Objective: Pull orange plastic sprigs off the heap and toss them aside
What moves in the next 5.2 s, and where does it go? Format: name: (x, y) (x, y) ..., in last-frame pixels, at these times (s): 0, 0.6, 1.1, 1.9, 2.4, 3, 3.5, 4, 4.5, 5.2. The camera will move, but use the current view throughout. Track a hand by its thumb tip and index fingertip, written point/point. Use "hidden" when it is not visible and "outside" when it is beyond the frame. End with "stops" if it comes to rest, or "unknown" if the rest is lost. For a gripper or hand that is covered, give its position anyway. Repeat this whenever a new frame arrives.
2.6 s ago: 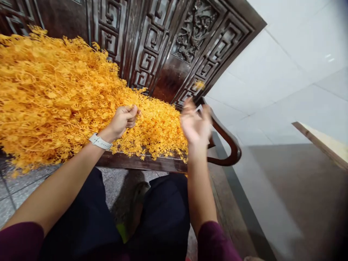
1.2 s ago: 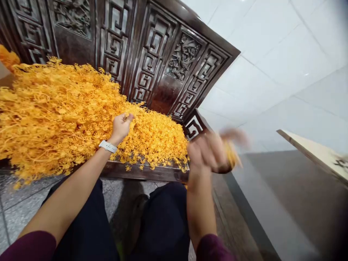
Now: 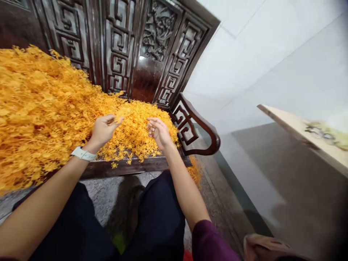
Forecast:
orange plastic branching sprig: (123, 120) (141, 131) (134, 129) (89, 97) (102, 114) (131, 132) (135, 133) (132, 126) (132, 135) (121, 139)
small orange plastic floret: hidden hidden (147, 124) (241, 151) hidden hidden hidden hidden hidden hidden
left hand: (124, 122)/(117, 129) (130, 134)/(135, 130) (126, 132)/(127, 132) (96, 108)/(91, 119) (101, 109)/(97, 122) (127, 132)/(121, 137) (129, 136)/(132, 135) (129, 130)/(117, 138) (133, 129)/(119, 139) (121, 112)/(126, 118)
right hand: (152, 120)/(150, 119) (146, 121)/(149, 124) (147, 120)/(154, 127) (214, 147)/(229, 143) (141, 126)/(139, 133) (145, 121)/(143, 123) (144, 126)/(147, 126) (143, 124)/(145, 122) (143, 122)/(141, 123) (129, 126)/(131, 132)

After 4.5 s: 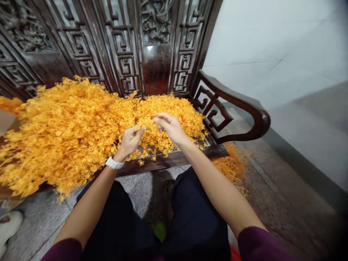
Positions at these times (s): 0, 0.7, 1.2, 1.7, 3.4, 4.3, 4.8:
orange plastic branching sprig: (147, 132) (138, 137) (131, 141) (116, 125) (112, 121) (124, 124) (126, 126)
small orange plastic floret: hidden hidden (130, 137) (155, 90) hidden hidden hidden
left hand: (146, 126)/(137, 137) (132, 111)/(138, 116) (125, 110)/(127, 119) (99, 106)/(107, 115) (98, 110)/(104, 119) (119, 110)/(119, 122) (121, 111)/(120, 124)
right hand: (155, 117)/(153, 118) (141, 123)/(146, 129) (128, 142)/(133, 145) (136, 137)/(142, 147) (138, 128)/(146, 138) (176, 102)/(172, 107) (192, 144)/(185, 139)

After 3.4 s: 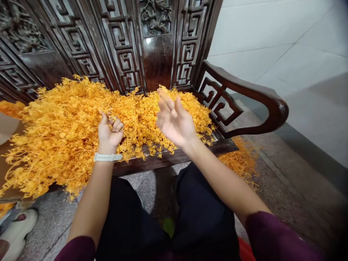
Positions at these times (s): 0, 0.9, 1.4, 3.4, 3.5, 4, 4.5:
orange plastic branching sprig: (115, 123) (128, 126) (130, 127) (151, 154) (145, 157) (137, 136) (164, 149)
left hand: (101, 112)/(107, 121) (122, 111)/(123, 124) (124, 112)/(123, 125) (151, 136)/(145, 146) (143, 129)/(138, 140) (135, 119)/(130, 131) (168, 134)/(153, 142)
right hand: (144, 129)/(152, 139) (181, 99)/(177, 104) (204, 144)/(195, 139) (190, 92)/(192, 100) (193, 92)/(196, 101) (186, 98)/(189, 106) (162, 132)/(166, 134)

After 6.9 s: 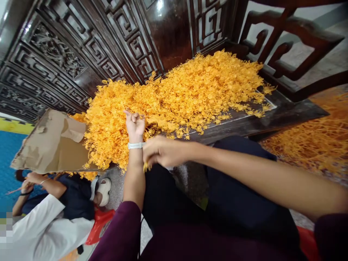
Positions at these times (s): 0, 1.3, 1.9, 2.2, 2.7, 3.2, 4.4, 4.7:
orange plastic branching sprig: (138, 117) (149, 112) (147, 111) (147, 114) (134, 120) (138, 118) (139, 116) hidden
small orange plastic floret: hidden hidden hidden (154, 117) (203, 151) hidden hidden hidden
left hand: (125, 110)/(129, 109) (144, 107)/(150, 109) (147, 107)/(151, 112) (149, 110)/(148, 114) (122, 110)/(128, 113) (122, 108)/(129, 112) (121, 108)/(134, 108) (159, 116)/(149, 106)
right hand: (147, 163)/(148, 168) (157, 111)/(155, 108) (155, 116)/(159, 118) (155, 119)/(156, 121) (190, 139)/(176, 141) (174, 94)/(176, 97) (161, 121)/(163, 118) (173, 102)/(175, 103)

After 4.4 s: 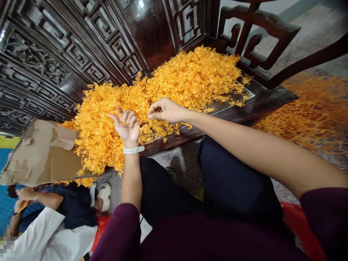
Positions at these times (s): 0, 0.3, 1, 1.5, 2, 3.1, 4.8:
orange plastic branching sprig: hidden (133, 113) (143, 121) (159, 123) (164, 124) (162, 134) hidden
left hand: (107, 111)/(120, 110) (145, 116)/(135, 106) (143, 115)/(141, 115) (160, 114)/(157, 117) (163, 115)/(158, 121) (154, 131)/(150, 137) unknown
right hand: (147, 120)/(149, 117) (157, 100)/(159, 101) (178, 64)/(184, 72) (154, 92)/(168, 97) (158, 78)/(167, 90) (149, 94)/(162, 103) unknown

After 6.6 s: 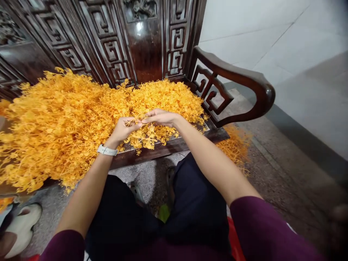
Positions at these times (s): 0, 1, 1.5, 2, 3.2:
orange plastic branching sprig: (144, 130) (139, 115) (126, 121) hidden (135, 119)
left hand: (143, 127)/(140, 126) (137, 114)/(137, 117) (125, 115)/(126, 119) unknown
right hand: (141, 124)/(142, 123) (138, 100)/(140, 104) (147, 116)/(152, 115) (147, 89)/(148, 92) (138, 118)/(138, 120)

